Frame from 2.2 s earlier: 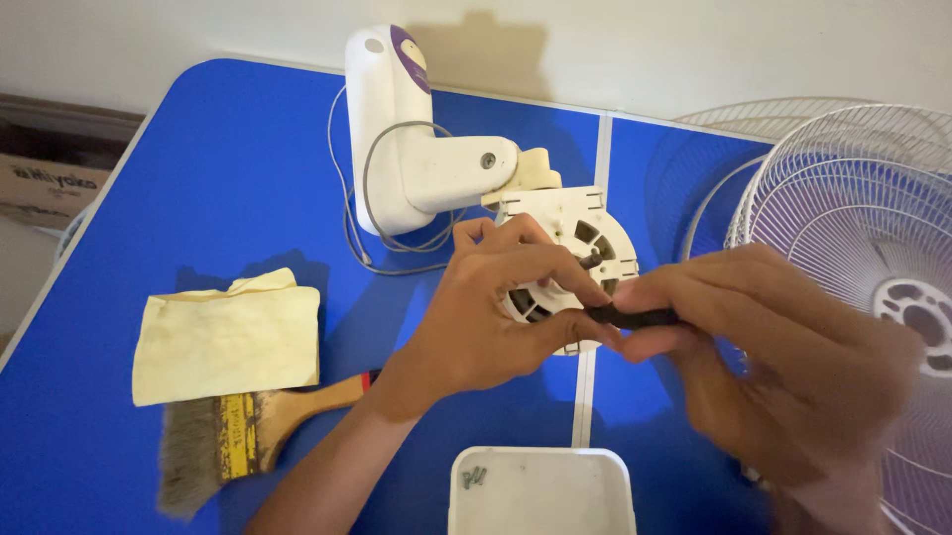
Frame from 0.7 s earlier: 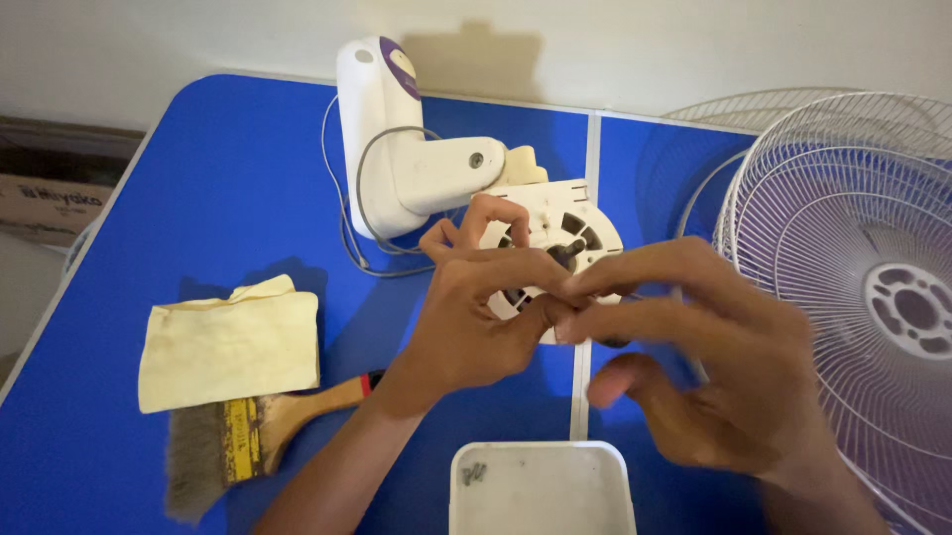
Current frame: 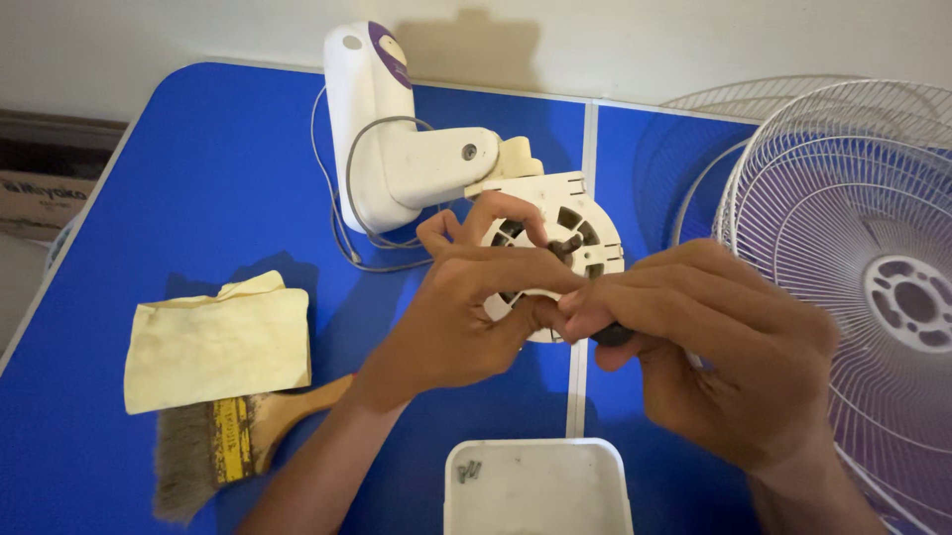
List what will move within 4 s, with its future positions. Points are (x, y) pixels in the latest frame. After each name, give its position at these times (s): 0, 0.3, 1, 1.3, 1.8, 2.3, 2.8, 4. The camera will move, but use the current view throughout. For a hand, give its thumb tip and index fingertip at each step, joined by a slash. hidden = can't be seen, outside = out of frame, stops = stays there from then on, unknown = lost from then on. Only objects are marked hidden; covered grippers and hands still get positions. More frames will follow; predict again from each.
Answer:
black-handled screwdriver: (605, 330) (603, 339) (617, 288) (620, 300) (622, 306) (631, 321) (621, 309) (578, 292)
left hand: (562, 313)/(586, 290) (556, 310)/(578, 299) (587, 307)/(591, 271) (565, 383)/(586, 297) (556, 275)/(590, 275) (547, 277)/(585, 294) (575, 291)/(584, 295) (600, 325)/(513, 211)
right hand: (636, 305)/(591, 304) (639, 306)/(575, 297) (583, 299)/(615, 257) (618, 299)/(622, 267) (646, 290)/(600, 287) (628, 304)/(603, 296) (593, 331)/(606, 291) (670, 324)/(640, 313)

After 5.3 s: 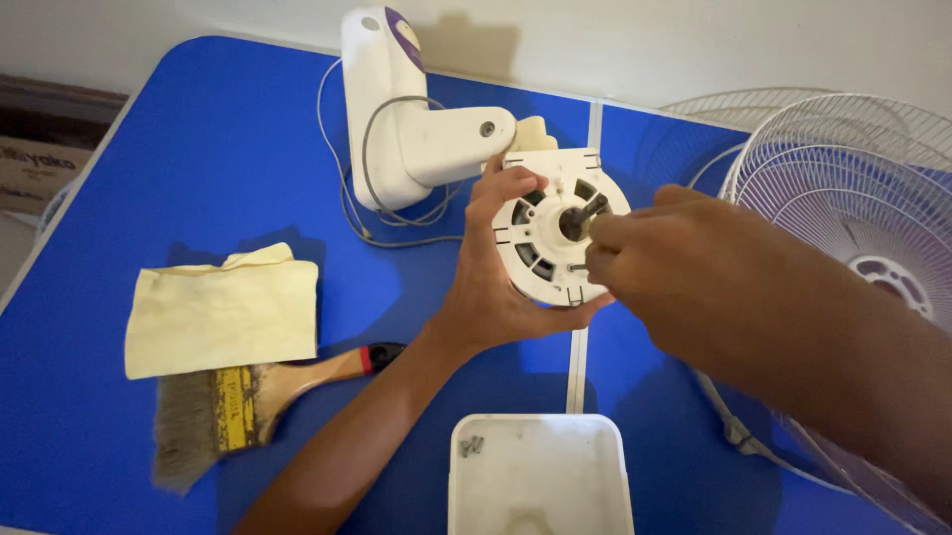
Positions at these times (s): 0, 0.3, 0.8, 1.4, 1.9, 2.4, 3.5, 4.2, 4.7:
black-handled screwdriver: (582, 267) (576, 266) (603, 266) (635, 267) hidden hidden (652, 278) (677, 241) (663, 251)
left hand: (604, 301)/(529, 187) (602, 297)/(525, 181) (599, 299)/(524, 183) (607, 299)/(533, 189) (606, 298)/(527, 191) (602, 301)/(522, 186) (603, 301)/(558, 198) (605, 316)/(587, 169) (608, 304)/(596, 174)
right hand: (640, 304)/(625, 287) (655, 289)/(654, 282) (666, 296)/(685, 298) (625, 285)/(654, 280) (623, 297)/(619, 289) (664, 304)/(679, 300) (684, 313)/(657, 271) (644, 238)/(657, 219) (628, 250)/(643, 227)

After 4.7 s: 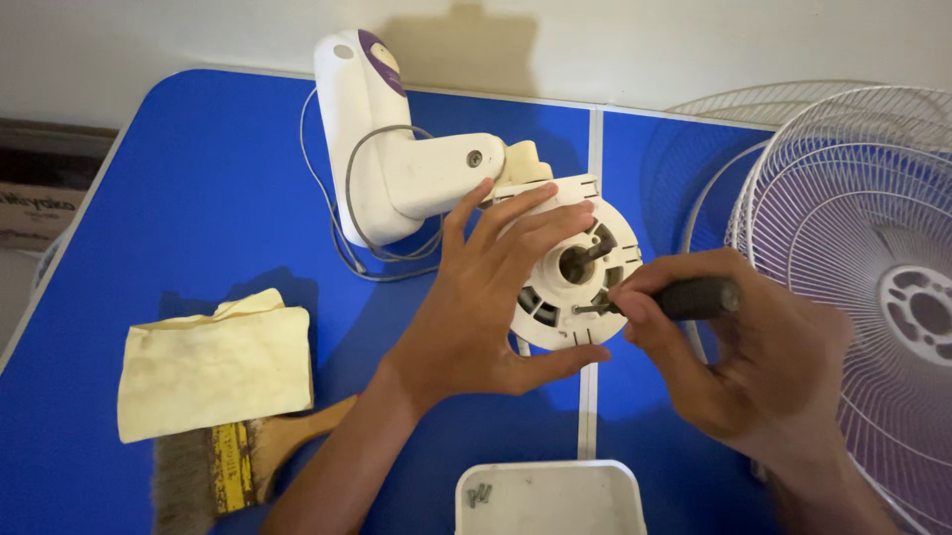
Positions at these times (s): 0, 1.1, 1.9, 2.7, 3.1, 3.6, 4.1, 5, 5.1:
black-handled screwdriver: (666, 302) (654, 322) (659, 336) (648, 320) (641, 326) (639, 332) (652, 332) (659, 342) (649, 337)
left hand: (607, 358)/(586, 219) (595, 362)/(593, 250) (594, 364)/(597, 248) (595, 362)/(593, 241) (596, 364)/(592, 239) (596, 378)/(593, 242) (593, 366)/(598, 251) (588, 364)/(597, 243) (587, 360)/(601, 241)
right hand: (627, 300)/(643, 274) (624, 333)/(642, 296) (656, 337)/(626, 315) (668, 320)/(646, 280) (650, 325)/(657, 289) (612, 338)/(645, 298) (619, 337)/(634, 310) (672, 366)/(628, 327) (657, 351)/(619, 325)

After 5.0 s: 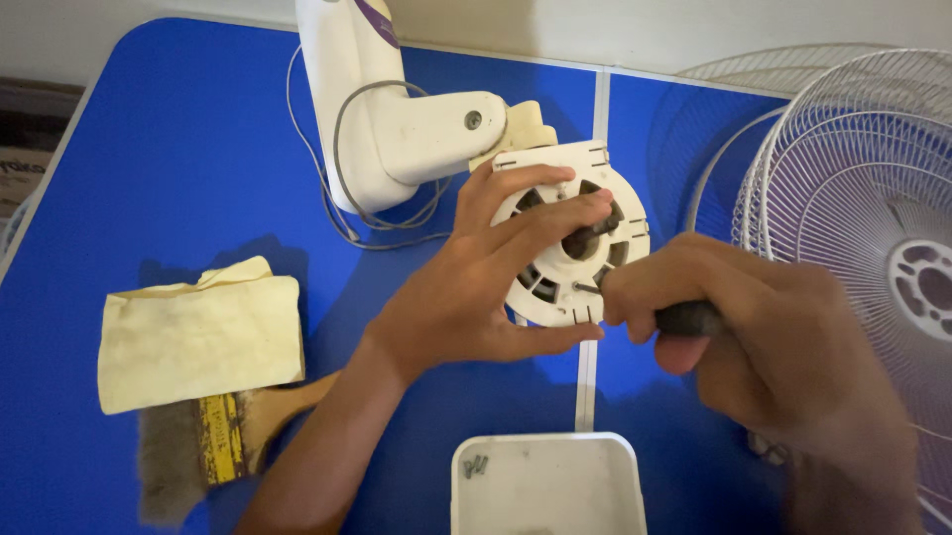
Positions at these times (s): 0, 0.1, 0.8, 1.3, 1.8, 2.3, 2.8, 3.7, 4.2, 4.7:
black-handled screwdriver: (666, 315) (657, 310) (666, 291) (655, 274) (590, 288) (587, 301) (585, 297) (582, 294) (581, 296) (647, 295)
left hand: (591, 337)/(606, 210) (589, 334)/(610, 207) (597, 337)/(600, 199) (597, 355)/(472, 160) (598, 323)/(482, 156) (593, 322)/(491, 165) (591, 325)/(485, 155) (583, 323)/(491, 162) (583, 328)/(490, 162) (588, 320)/(494, 164)
right hand: (678, 340)/(635, 299) (664, 324)/(627, 297) (655, 318)/(678, 267) (658, 301)/(705, 298) (641, 307)/(647, 309) (666, 315)/(683, 335) (674, 359)/(652, 309) (654, 323)/(658, 313) (689, 349)/(702, 337) (618, 310)/(632, 271)

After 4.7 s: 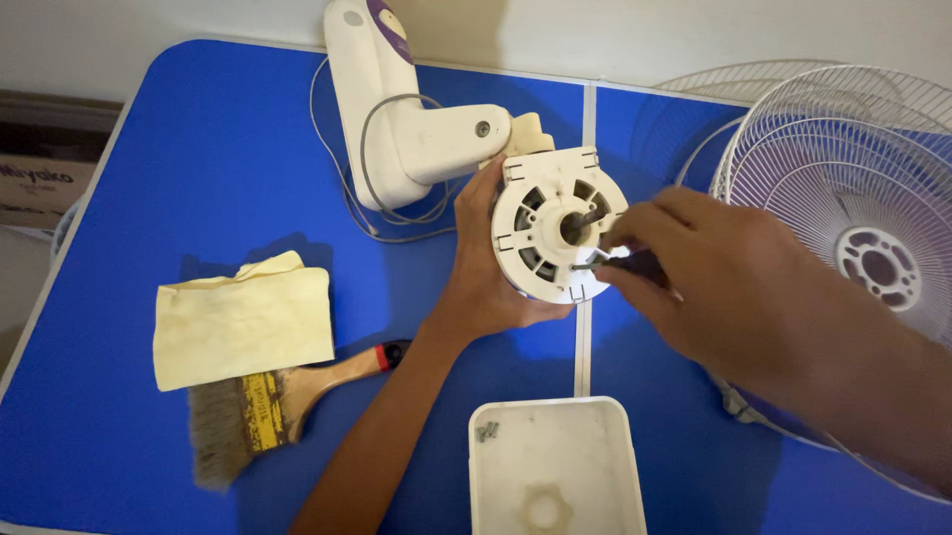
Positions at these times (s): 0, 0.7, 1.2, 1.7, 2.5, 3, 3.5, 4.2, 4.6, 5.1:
black-handled screwdriver: (628, 263) (576, 267) (580, 267) (587, 266) (636, 248) (626, 256) (631, 272) (633, 244) stops
left hand: (581, 295)/(501, 162) (580, 295)/(499, 155) (579, 295)/(499, 157) (583, 291)/(501, 154) (584, 289)/(498, 154) (586, 290)/(517, 169) (589, 301)/(511, 164) (592, 309)/(515, 187) (579, 289)/(492, 186) (584, 285)/(485, 186)
right hand: (605, 275)/(615, 245) (633, 317)/(619, 302) (641, 306)/(629, 282) (648, 312)/(628, 283) (644, 277)/(615, 264) (613, 286)/(612, 242) (647, 286)/(621, 263) (640, 246)/(671, 213) (644, 255)/(682, 218) (625, 251)/(668, 230)

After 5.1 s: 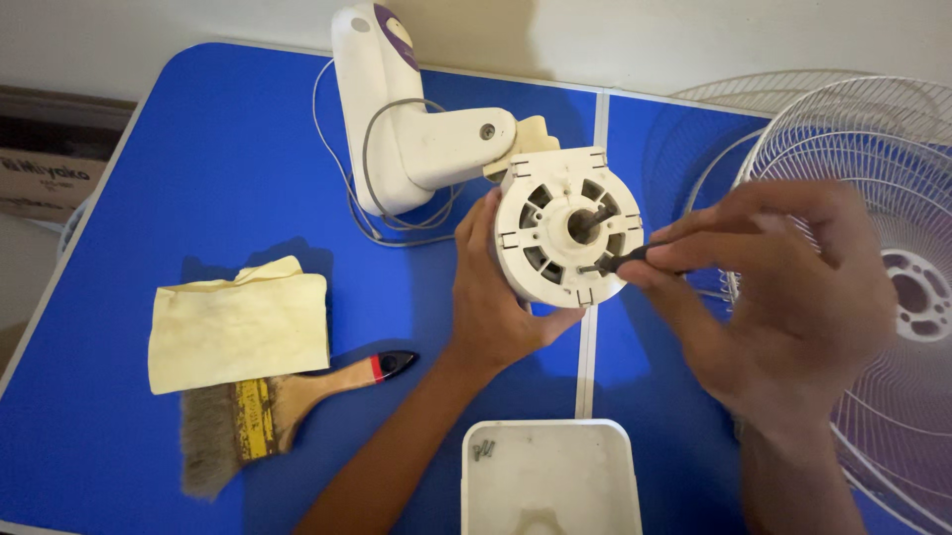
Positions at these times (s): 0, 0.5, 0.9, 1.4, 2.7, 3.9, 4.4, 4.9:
black-handled screwdriver: (634, 259) (645, 255) (627, 256) (625, 260) (667, 286) (633, 395) (529, 445) (598, 431)
small metal screw: (580, 270) (581, 270) (569, 268) (567, 269) (569, 266) (561, 391) hidden hidden
left hand: (590, 297)/(489, 194) (594, 298)/(558, 219) (619, 288)/(625, 248) (617, 285)/(607, 251) (547, 266)/(507, 161) (561, 310)/(491, 198) (484, 444)/(479, 422) (492, 440)/(480, 408)
right hand: (629, 264)/(673, 243) (640, 273)/(699, 220) (631, 276)/(695, 203) (631, 269)/(666, 216) (625, 269)/(614, 245) (582, 411)/(577, 384) (509, 454)/(512, 437) (542, 432)/(550, 400)

